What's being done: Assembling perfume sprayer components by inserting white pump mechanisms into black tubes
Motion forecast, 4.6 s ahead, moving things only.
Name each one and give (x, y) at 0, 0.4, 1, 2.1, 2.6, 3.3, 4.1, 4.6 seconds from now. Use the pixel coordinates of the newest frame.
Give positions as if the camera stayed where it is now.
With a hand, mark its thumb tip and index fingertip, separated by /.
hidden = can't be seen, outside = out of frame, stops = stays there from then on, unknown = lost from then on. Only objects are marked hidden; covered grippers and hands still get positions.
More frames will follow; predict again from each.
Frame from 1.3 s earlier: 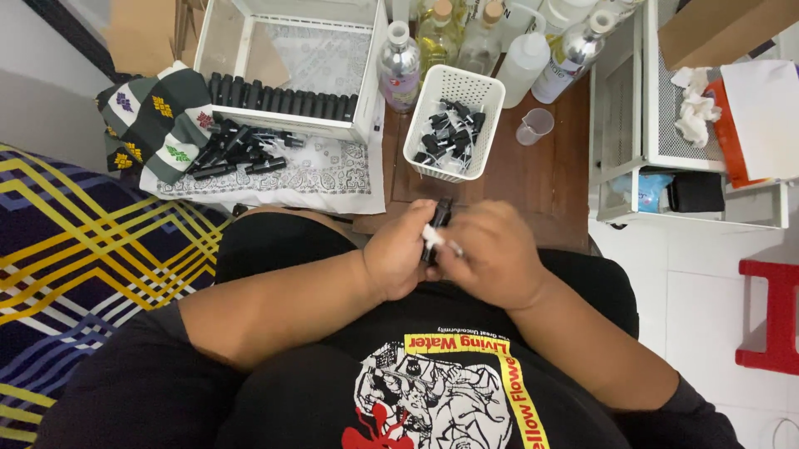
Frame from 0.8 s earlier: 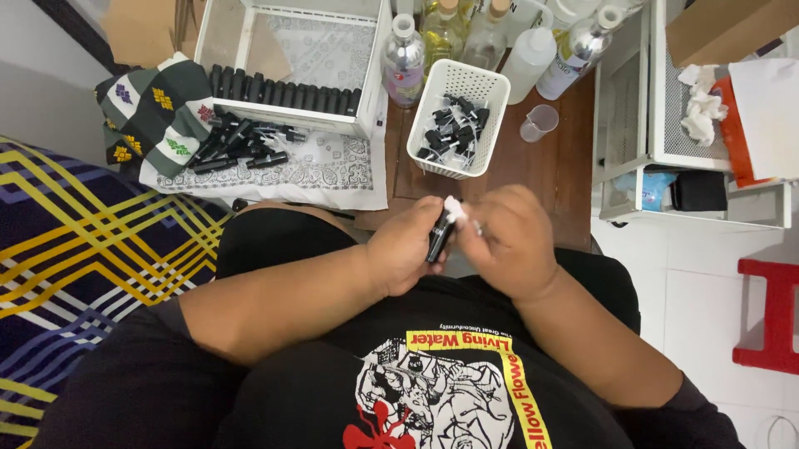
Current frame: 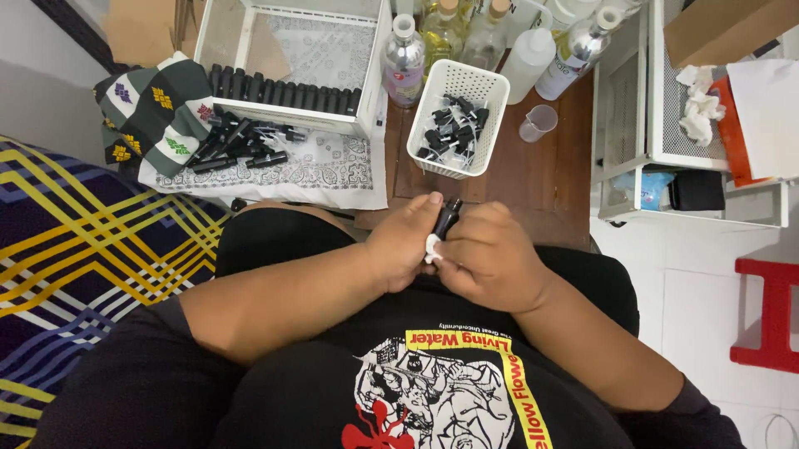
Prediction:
left hand: (436, 195)/(451, 212) (441, 194)/(445, 217) (437, 195)/(454, 215) (438, 192)/(450, 211) (440, 195)/(443, 210) (435, 195)/(442, 209) (438, 194)/(447, 205) (450, 203)/(461, 207)
right hand: (435, 262)/(437, 253) (435, 257)/(433, 248) (445, 245)/(448, 239) (443, 246)/(446, 242) (442, 241)/(442, 235) (442, 238)/(441, 234) (448, 235)/(448, 231) (469, 217)/(469, 209)

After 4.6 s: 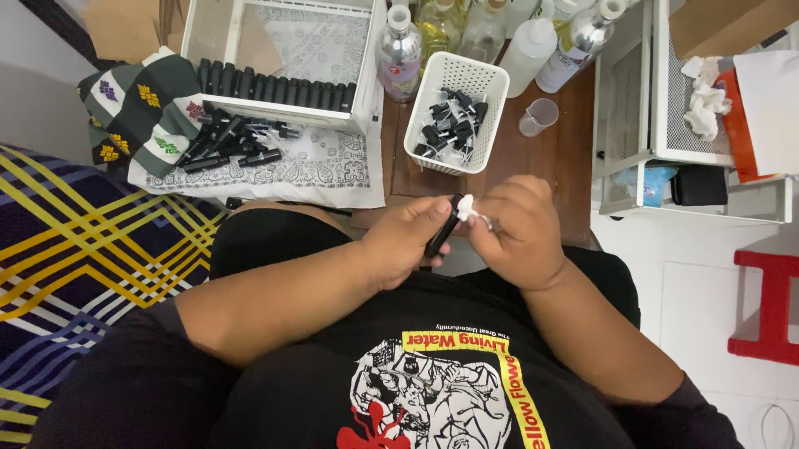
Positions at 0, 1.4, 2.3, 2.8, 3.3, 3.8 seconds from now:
left hand: (449, 201)/(460, 205) (452, 249)/(449, 243) (465, 234)/(463, 217) (459, 231)/(456, 228) (456, 225)/(463, 203) (449, 219)/(469, 216)
right hand: (468, 216)/(468, 208) (463, 252)/(461, 232) (468, 215)/(466, 228) (485, 221)/(482, 222) (482, 205)/(476, 219) (470, 211)/(468, 236)

